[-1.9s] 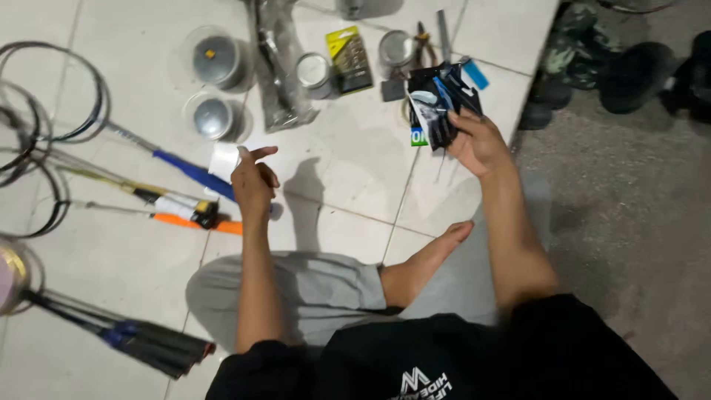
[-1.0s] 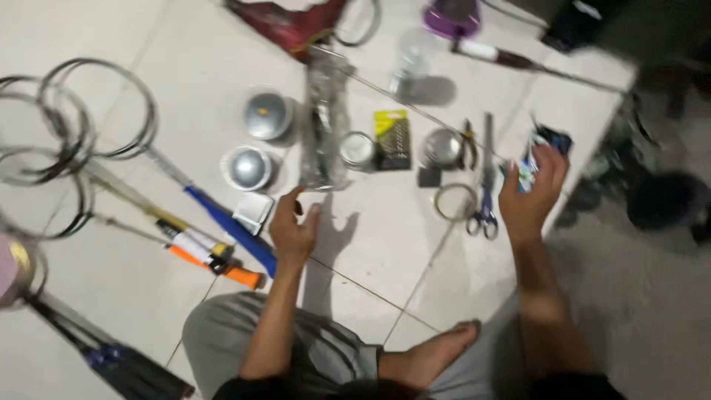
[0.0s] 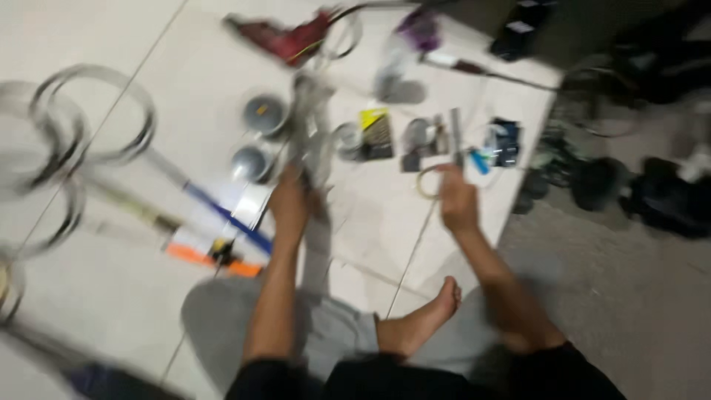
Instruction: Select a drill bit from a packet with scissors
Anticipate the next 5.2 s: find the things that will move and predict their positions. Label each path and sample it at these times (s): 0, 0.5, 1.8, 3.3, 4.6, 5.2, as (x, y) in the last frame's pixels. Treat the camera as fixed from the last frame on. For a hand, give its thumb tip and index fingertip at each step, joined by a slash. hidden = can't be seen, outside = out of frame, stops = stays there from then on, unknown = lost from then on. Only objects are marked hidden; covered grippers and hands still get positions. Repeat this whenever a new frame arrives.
red corded electric drill: (287, 40) (287, 40) (287, 40) (287, 40) (273, 27) (397, 173)
thin drill bit: hidden hidden hidden hidden outside (253, 81)
left hand: (311, 197)/(293, 165) (324, 187)/(341, 168) outside (282, 108)/(289, 99) (207, 143)/(266, 148) (389, 263)/(385, 202)
right hand: (450, 179)/(441, 168) (502, 124)/(490, 123) outside (448, 67)/(449, 60) (263, 49)/(269, 6) (374, 201)/(412, 159)

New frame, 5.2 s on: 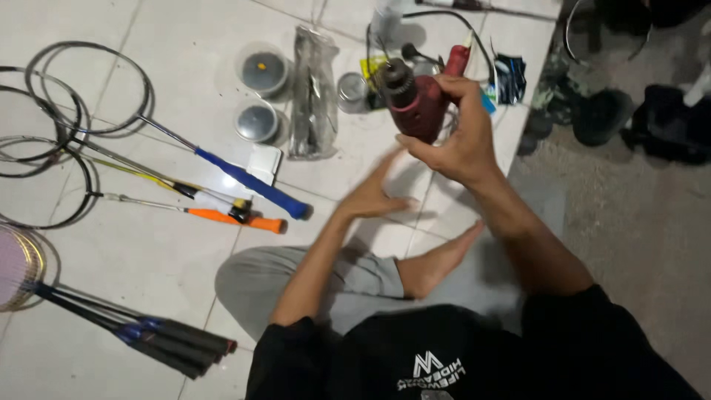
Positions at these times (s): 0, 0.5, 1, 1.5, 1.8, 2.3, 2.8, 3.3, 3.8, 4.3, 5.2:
red corded electric drill: (422, 106) (378, 147) (329, 164) (332, 164) (336, 167) (344, 178) (343, 173) (341, 169) (326, 161) (327, 162) (342, 150)
metal chuck key on a string: hidden hidden hidden hidden hidden (337, 157) (344, 129) (345, 132) (334, 137) (330, 141) (344, 142)
thin drill bit: (257, 29) (312, 113) hidden hidden hidden hidden hidden hidden hidden hidden hidden
left hand: (414, 203)/(403, 145) (340, 212)/(342, 219) (284, 186)/(290, 188) (290, 175)/(277, 161) (300, 167)/(300, 152) (317, 160)/(323, 143) (286, 150)/(281, 143) (314, 144)/(295, 134) (323, 142)/(296, 132) (320, 156)/(304, 135) (329, 157)/(317, 137)
right hand: (402, 135)/(440, 86) (357, 170)/(379, 139) (315, 185)/(331, 157) (322, 185)/(333, 155) (323, 184)/(333, 155) (324, 167)/(322, 142) (346, 130)/(348, 130) (343, 132)/(341, 138) (333, 133)/(338, 145) (330, 141)/(333, 155) (329, 114)/(343, 145)

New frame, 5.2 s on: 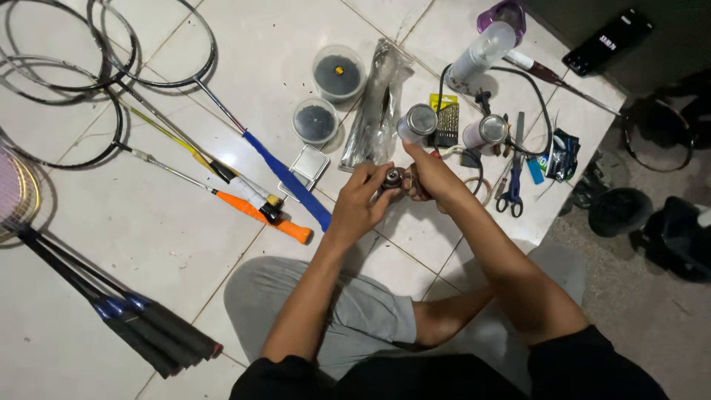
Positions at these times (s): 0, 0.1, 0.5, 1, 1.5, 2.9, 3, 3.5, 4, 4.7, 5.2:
red corded electric drill: (409, 184) (409, 183) (408, 167) (409, 163) (407, 163) (392, 173) (391, 172) (388, 176) (384, 174) (390, 172) (415, 166)
metal chuck key on a string: (407, 174) (408, 173) (414, 167) (423, 159) (402, 165) (417, 154) (405, 155) (391, 158) (394, 158) (395, 152) (427, 193)
left hand: (396, 189)/(392, 165) (397, 188)/(393, 163) (395, 182)/(396, 160) (387, 173)/(388, 153) (389, 175)/(391, 155) (377, 167)/(375, 150) (377, 168)/(375, 150) (378, 167)/(377, 149) (377, 166)/(377, 148) (370, 157)/(370, 139) (349, 125)/(350, 124)
right hand: (402, 143)/(403, 176) (397, 143)/(401, 177) (408, 149)/(403, 175) (417, 159)/(419, 167) (401, 164)/(401, 184) (414, 150)/(416, 169) (401, 150)/(402, 172) (396, 166)/(396, 161) (407, 164)/(401, 159) (406, 160)/(395, 148) (423, 194)/(422, 184)

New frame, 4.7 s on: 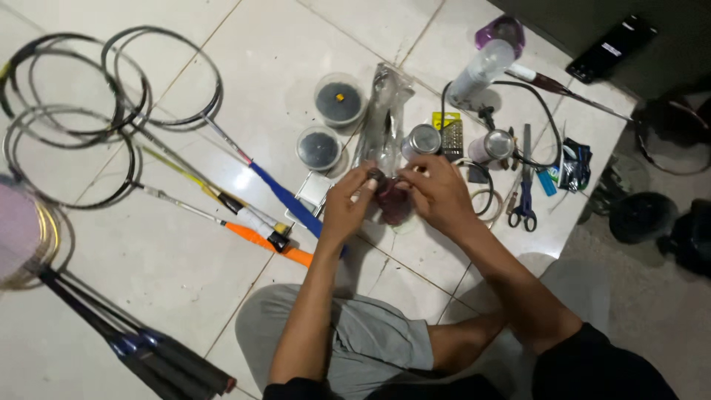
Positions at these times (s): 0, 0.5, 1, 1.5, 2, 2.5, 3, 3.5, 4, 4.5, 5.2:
yellow drill bit packet: (449, 133) (449, 133) (448, 129) (465, 120) (492, 163) (475, 192) (442, 191) (431, 190) (454, 202) stops
metal chuck key on a string: (398, 177) (435, 212) (444, 219) (444, 219) (444, 219) (444, 219) (444, 219) (444, 219) hidden hidden hidden
thin drill bit: hidden (353, 150) hidden hidden hidden (464, 216) hidden hidden hidden hidden hidden
left hand: (374, 181)/(373, 163) (352, 149)/(353, 147) (333, 156)/(337, 154) (331, 169)/(338, 167) (406, 192)/(401, 181) (468, 222)/(468, 215) (449, 217)/(433, 185) (395, 190)/(425, 188) (416, 201)/(447, 205) (421, 201)/(448, 207) (419, 203)/(440, 209)
right hand: (410, 181)/(398, 171) (431, 212)/(430, 202) (447, 143)/(466, 130) (463, 134)/(479, 123) (495, 173)/(507, 160) (468, 219)/(474, 206) (487, 200)/(482, 199) (486, 203)/(483, 203) (470, 222)/(474, 221) (462, 229)/(461, 230) (454, 231)/(454, 233)

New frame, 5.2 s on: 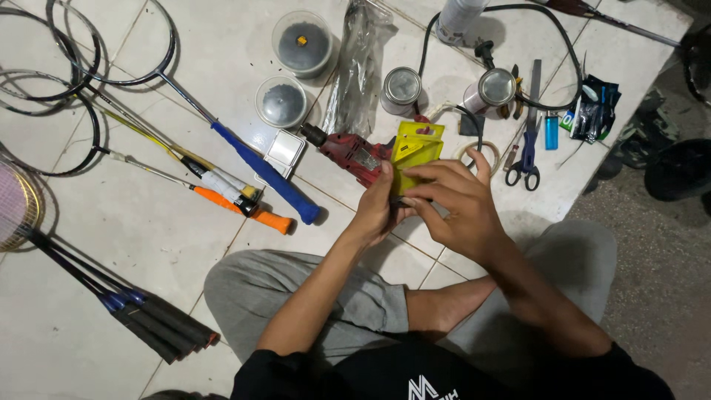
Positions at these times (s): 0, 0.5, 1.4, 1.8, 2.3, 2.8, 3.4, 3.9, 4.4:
yellow drill bit packet: (416, 160) (420, 170) (423, 176) (417, 197) (426, 192) (424, 176) (427, 178) (416, 173) (401, 163)
left hand: (385, 163)/(414, 169) (391, 168)/(418, 188) (383, 173)/(414, 183) (387, 192)/(434, 189) (391, 196)/(426, 190) (399, 167)/(422, 190) (401, 169)/(411, 169) (385, 181)/(410, 183) (371, 161)/(419, 167)
right hand: (407, 195)/(407, 198) (409, 195)/(405, 189) (456, 179)/(451, 167) (466, 185)/(466, 186) (464, 198)/(459, 201) (448, 215)/(435, 200) (446, 219)/(429, 204) (449, 226)/(420, 198) (436, 185)/(435, 177)

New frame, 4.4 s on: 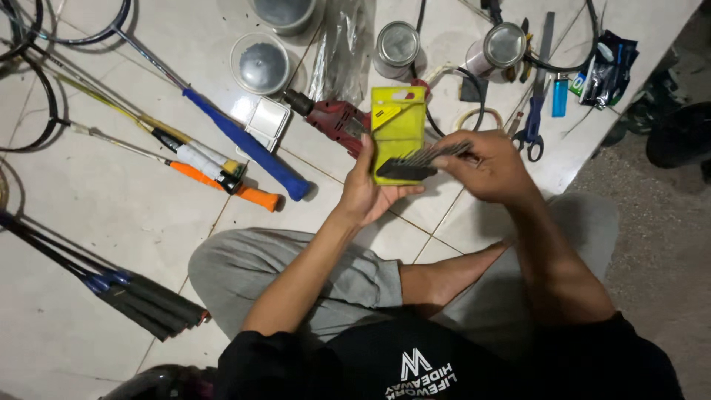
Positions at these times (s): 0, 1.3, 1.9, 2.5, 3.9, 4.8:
yellow drill bit packet: (398, 136) (351, 110) (360, 111) (396, 129) stops
thin drill bit: hidden (399, 192) (397, 175) (386, 140) hidden (381, 165)
left hand: (364, 134)/(417, 139) (348, 123)/(366, 117) (355, 126)/(370, 125) (388, 141)/(400, 149) (392, 139)/(400, 147) (362, 126)/(390, 135)
right hand: (436, 161)/(435, 152) (416, 184)/(410, 182) (404, 177)/(400, 174) (392, 156)/(393, 162) (385, 169)/(404, 171) (400, 160)/(397, 159)

